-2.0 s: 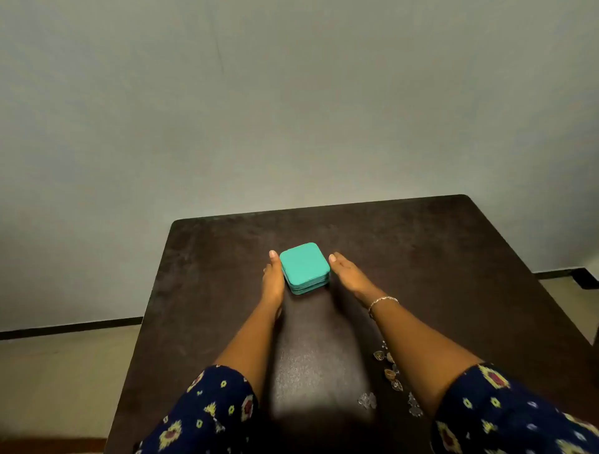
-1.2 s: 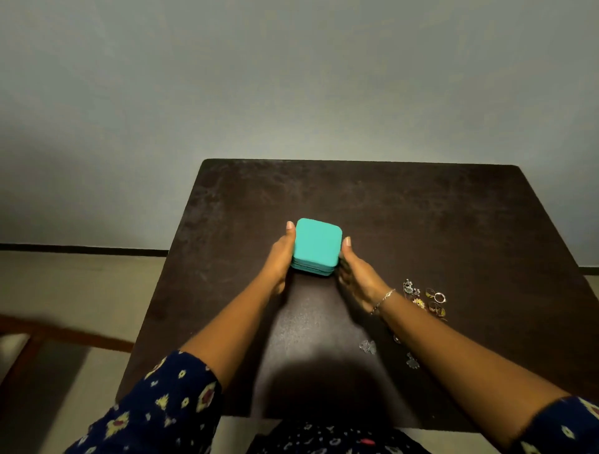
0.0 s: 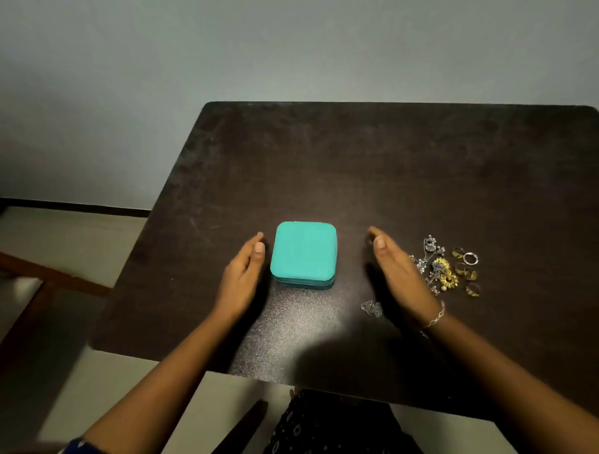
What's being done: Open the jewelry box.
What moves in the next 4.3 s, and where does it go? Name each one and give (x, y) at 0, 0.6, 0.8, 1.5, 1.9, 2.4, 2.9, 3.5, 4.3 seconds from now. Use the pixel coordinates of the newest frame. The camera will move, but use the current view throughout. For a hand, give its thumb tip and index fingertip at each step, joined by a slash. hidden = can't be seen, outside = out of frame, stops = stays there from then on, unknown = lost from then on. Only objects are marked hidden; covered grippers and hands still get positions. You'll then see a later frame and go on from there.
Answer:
teal jewelry box: (304, 255) (304, 255) (304, 255) (304, 255) (301, 263) (298, 266) (298, 263) (298, 263) (300, 256)
left hand: (264, 240)/(264, 230) (268, 288)/(266, 263) (268, 300)/(267, 272) (273, 294)/(281, 259) (270, 283)/(273, 273) (304, 303)/(279, 261) (304, 300)/(283, 261) stops
right hand: (373, 238)/(366, 223) (356, 303)/(356, 263) (358, 308)/(349, 281) (340, 282)/(324, 264) (326, 296)/(313, 271) (345, 259)/(325, 233) (320, 247)/(310, 241) stops

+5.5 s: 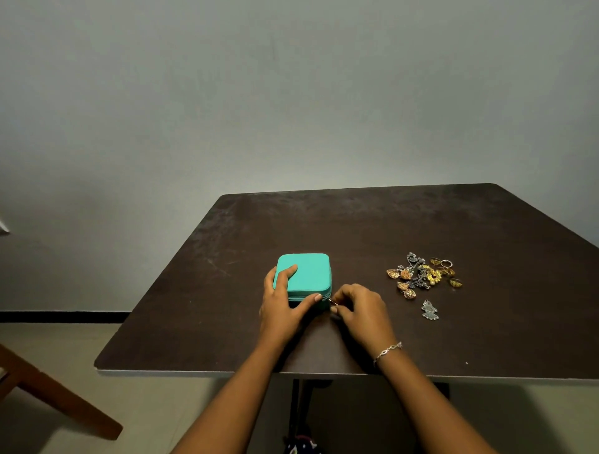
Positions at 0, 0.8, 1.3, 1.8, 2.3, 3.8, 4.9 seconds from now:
left hand: (318, 292)/(295, 262) (332, 300)/(313, 301) (317, 298)/(311, 300) (285, 298)/(280, 304) (317, 299)/(306, 303) (265, 267)/(260, 272) (307, 303)/(283, 254)
right hand: (331, 304)/(331, 301) (319, 279)/(324, 258) (318, 281)/(325, 258) (319, 283)/(326, 259) (318, 282)/(325, 258) (319, 286)/(322, 262) (310, 302)/(305, 261)

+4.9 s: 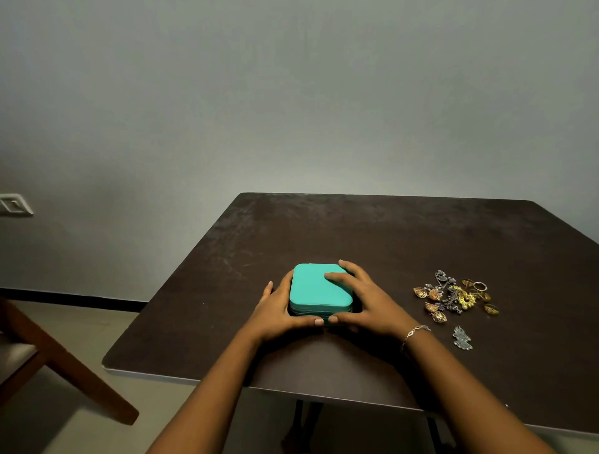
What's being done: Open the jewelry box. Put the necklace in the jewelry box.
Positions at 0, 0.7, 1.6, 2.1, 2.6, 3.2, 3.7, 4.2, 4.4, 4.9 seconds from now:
gold necklace with white pendant: hidden (319, 293) (319, 293) (322, 296) (319, 298) (322, 289) (324, 270) (341, 259) (344, 272) (364, 286)
left hand: (326, 319)/(302, 263) (322, 316)/(298, 265) (319, 299)/(294, 267) (324, 310)/(299, 268) (324, 309)/(304, 269) (325, 313)/(306, 275) (316, 278)/(315, 269) (325, 254)/(327, 258) (316, 241)/(323, 245) (310, 232)/(315, 235)
right hand: (329, 316)/(325, 272) (343, 220)/(348, 249) (378, 287)/(372, 282) (325, 291)/(320, 284) (318, 291)/(316, 285) (320, 270)/(320, 272) (322, 236)/(324, 243) (349, 233)/(346, 236) (359, 245)/(349, 248) (386, 267)/(376, 271)

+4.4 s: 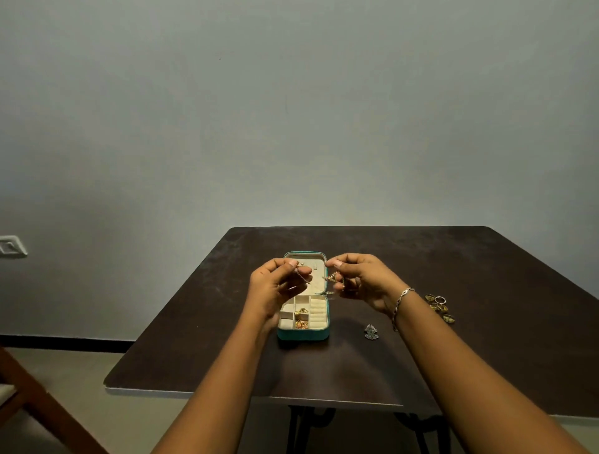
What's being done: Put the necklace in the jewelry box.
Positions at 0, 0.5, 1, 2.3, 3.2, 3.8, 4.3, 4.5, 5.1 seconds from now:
gold necklace with white pendant: (318, 286) (335, 296) (340, 293) (369, 279) (357, 293) (345, 295) (345, 299) (346, 292) (341, 299)
pile of gold and silver earrings: (438, 308) (438, 308) (438, 308) (438, 308) (438, 308) (438, 308) (438, 308) (438, 308) (414, 301)
left hand: (296, 262)/(301, 265) (290, 254)/(294, 256) (284, 272)/(283, 262) (340, 332)/(343, 333) (359, 350)/(362, 347) (357, 323)/(357, 324) (358, 335)/(356, 336) (358, 327)/(356, 326) (328, 321)/(325, 322)
right hand: (331, 264)/(324, 267) (355, 282)/(346, 286) (376, 289)/(367, 284) (387, 228)/(384, 225) (353, 247)/(353, 244) (339, 264)/(338, 265) (336, 272)/(335, 271) (340, 264)/(339, 261) (366, 328)/(367, 332)

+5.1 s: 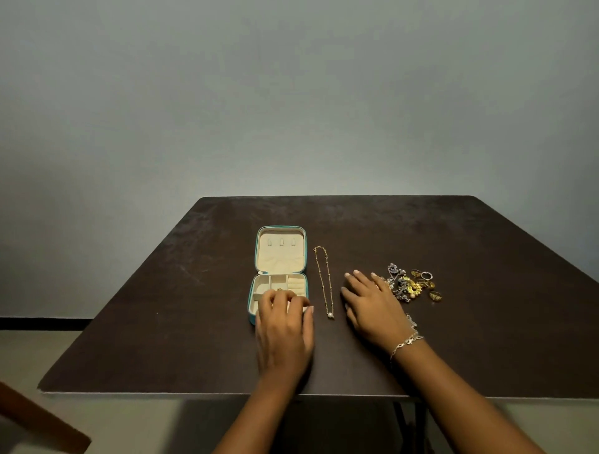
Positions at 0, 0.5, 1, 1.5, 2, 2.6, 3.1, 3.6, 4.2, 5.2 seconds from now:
long gold chain necklace: (279, 307) (279, 307) (279, 307) (280, 305) (278, 293) (271, 280) (271, 272) (270, 263) (289, 255) (278, 264)
pile of gold and silver earrings: (408, 286) (438, 284) (428, 300) stops
left hand: (308, 306)/(304, 306) (277, 292)/(266, 285) (254, 295)/(260, 279) (255, 300)/(259, 279) (256, 297)/(259, 277) (279, 261)/(275, 258) (259, 237)/(263, 241) (230, 224)/(232, 224) (243, 248)/(247, 250) (231, 235)/(242, 241)
right hand: (351, 309)/(351, 313) (396, 298)/(395, 292) (378, 270)/(374, 254) (273, 294)/(275, 286) (276, 267)/(279, 270) (266, 233)/(266, 239) (281, 224)/(286, 244) (307, 261)/(309, 273) (340, 202)/(341, 214) (319, 217)/(320, 227)

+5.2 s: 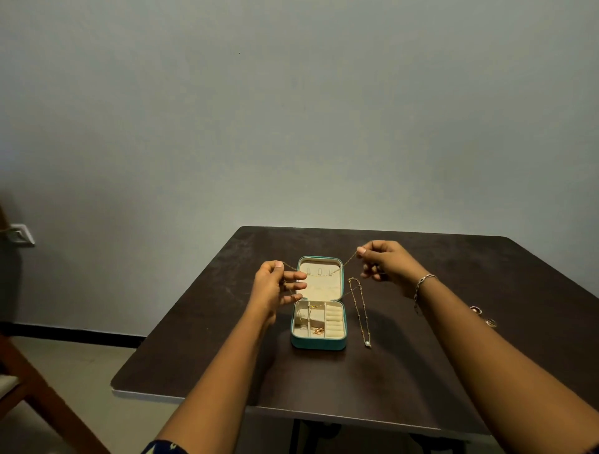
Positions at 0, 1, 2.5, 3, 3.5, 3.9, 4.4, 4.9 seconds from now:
long gold chain necklace: (320, 289) (331, 282) (317, 279) (325, 267) (328, 263) (323, 273) (317, 285) (318, 283)
left hand: (279, 261)/(288, 267) (299, 268)/(303, 291) (281, 249)/(302, 277) (281, 235)/(312, 270) (280, 226)/(319, 260) (287, 221)/(334, 255) (288, 215)/(338, 244) (285, 220)/(335, 247)
right hand: (357, 249)/(358, 259) (376, 220)/(374, 230) (361, 233)/(359, 239) (365, 203)/(362, 211) (365, 197)/(362, 203) (348, 237)/(346, 241) (325, 286)/(324, 280) (326, 274)/(325, 277)

